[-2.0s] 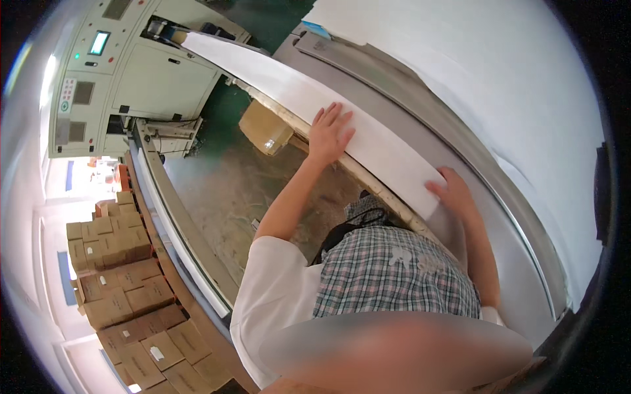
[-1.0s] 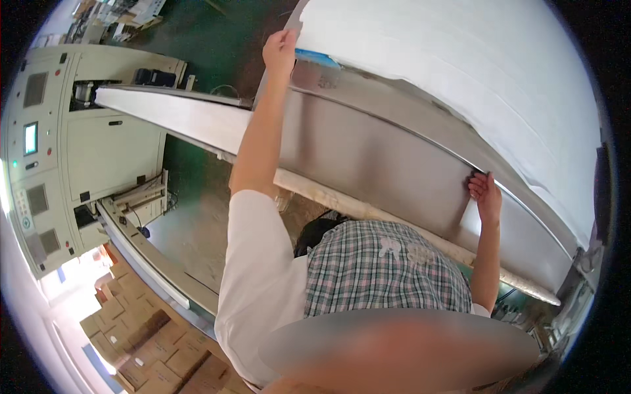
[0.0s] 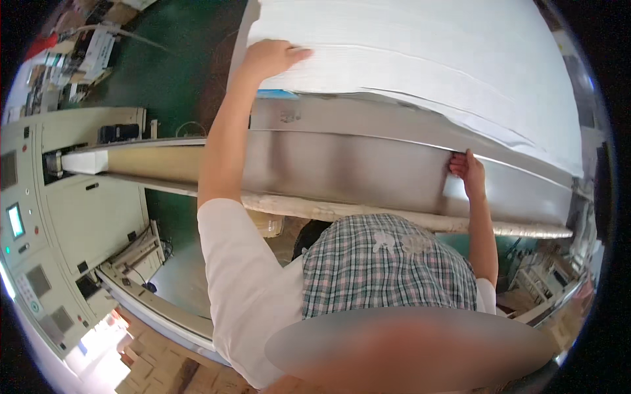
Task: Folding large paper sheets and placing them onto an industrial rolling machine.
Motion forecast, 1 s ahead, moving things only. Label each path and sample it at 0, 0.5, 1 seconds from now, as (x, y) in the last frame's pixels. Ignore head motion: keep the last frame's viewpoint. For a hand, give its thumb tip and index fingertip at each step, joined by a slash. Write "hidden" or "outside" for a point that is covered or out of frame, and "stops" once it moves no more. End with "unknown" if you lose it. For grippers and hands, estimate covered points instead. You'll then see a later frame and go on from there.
long stack of folded white paper: (424, 84) (438, 100) (472, 105)
left hand: (308, 54)/(288, 53) (357, 100)/(353, 65) (327, 90)/(327, 50)
right hand: (467, 150)/(455, 156) (370, 86)/(362, 73) (498, 118)/(499, 99)

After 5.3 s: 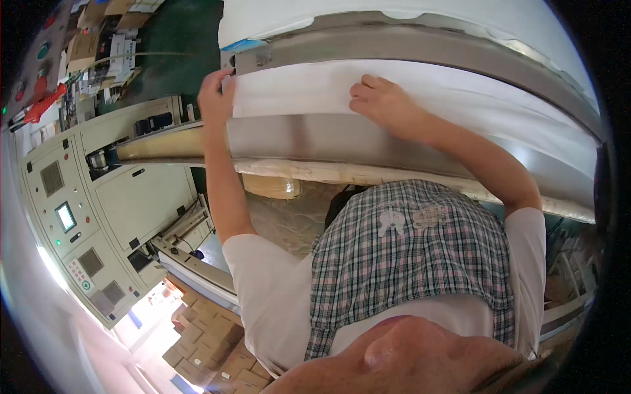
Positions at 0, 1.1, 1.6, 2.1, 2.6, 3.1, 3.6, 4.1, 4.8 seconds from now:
long stack of folded white paper: (404, 91) (469, 114) (531, 127) (568, 144) (566, 144) (584, 161) hidden (547, 207) (458, 176)
left hand: (234, 80)/(229, 71) (277, 100)/(268, 97) (296, 97)/(279, 93) (332, 92)/(313, 84) (335, 89)/(315, 82) (433, 116)/(430, 99) (470, 121)/(465, 101) (390, 112)/(364, 95) (386, 139)/(367, 122)
right hand: (369, 110)/(363, 106) (539, 135)/(537, 114) unknown

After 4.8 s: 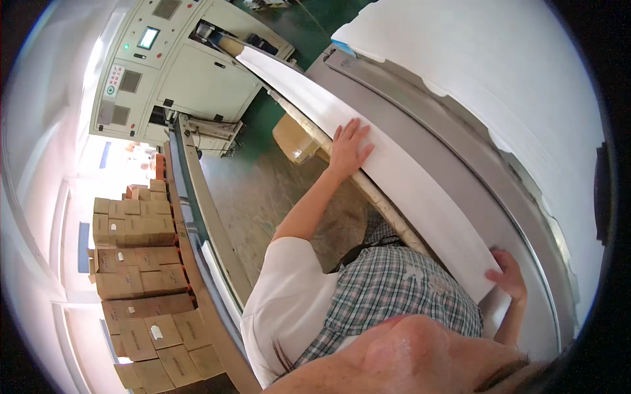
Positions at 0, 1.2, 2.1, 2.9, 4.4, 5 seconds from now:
long stack of folded white paper: (380, 163) (241, 11) (241, 11) (241, 11) hidden hidden
long stack of folded white paper: hidden hidden hidden (434, 73) (516, 147) (525, 183)
left hand: (370, 147)/(366, 127) (339, 61)/(340, 59) (346, 25)/(350, 30) (372, 40)/(372, 38) (376, 67)/(383, 40) (358, 57)/(366, 38)
right hand: (487, 275)/(492, 256) (458, 153)/(447, 159) (467, 162)/(455, 165) (463, 163)/(452, 167) (549, 249)/(571, 214) unknown

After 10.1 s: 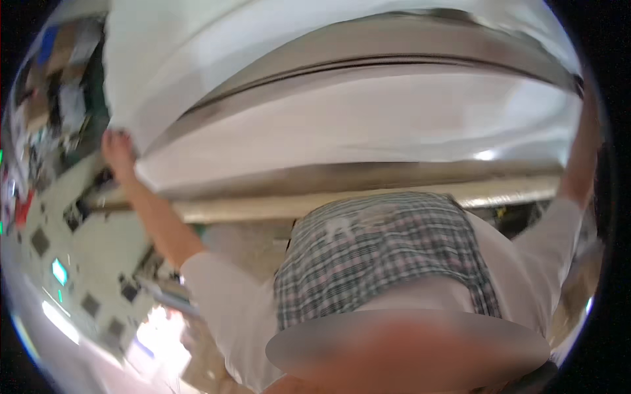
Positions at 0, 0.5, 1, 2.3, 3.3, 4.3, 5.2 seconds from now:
long stack of folded white paper: (360, 116) (316, 107) (352, 90) (366, 105) (385, 127) (388, 131) (395, 131)
left hand: (112, 140)/(108, 135) (167, 171)/(163, 168) (177, 134)/(169, 131) (163, 167)/(158, 165) stops

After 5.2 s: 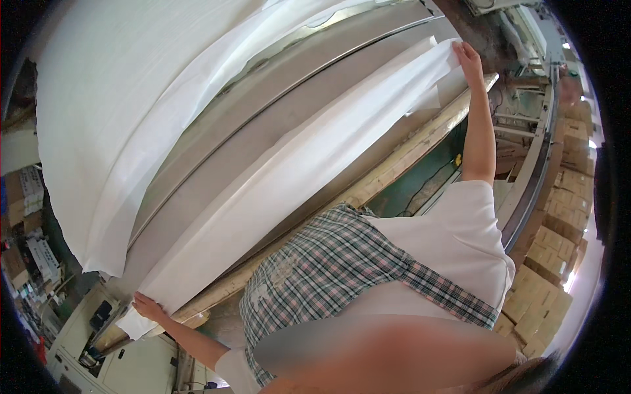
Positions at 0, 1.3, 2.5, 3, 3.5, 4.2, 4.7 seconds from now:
long stack of folded white paper: (301, 169) (244, 208) (229, 221) (258, 190) (255, 203) (268, 196) (241, 233)
left hand: (137, 292)/(135, 292) (157, 270)/(154, 269) (144, 295)/(138, 294) (204, 229)/(195, 208) (357, 116)/(341, 94) (368, 110)/(357, 94) (292, 185)/(283, 163)
right hand: (454, 45)/(451, 47) (440, 36)/(437, 30) (422, 33)/(426, 30) (391, 82)/(381, 66) (352, 84)/(350, 81) (382, 112)/(371, 102) (362, 121)/(356, 100)

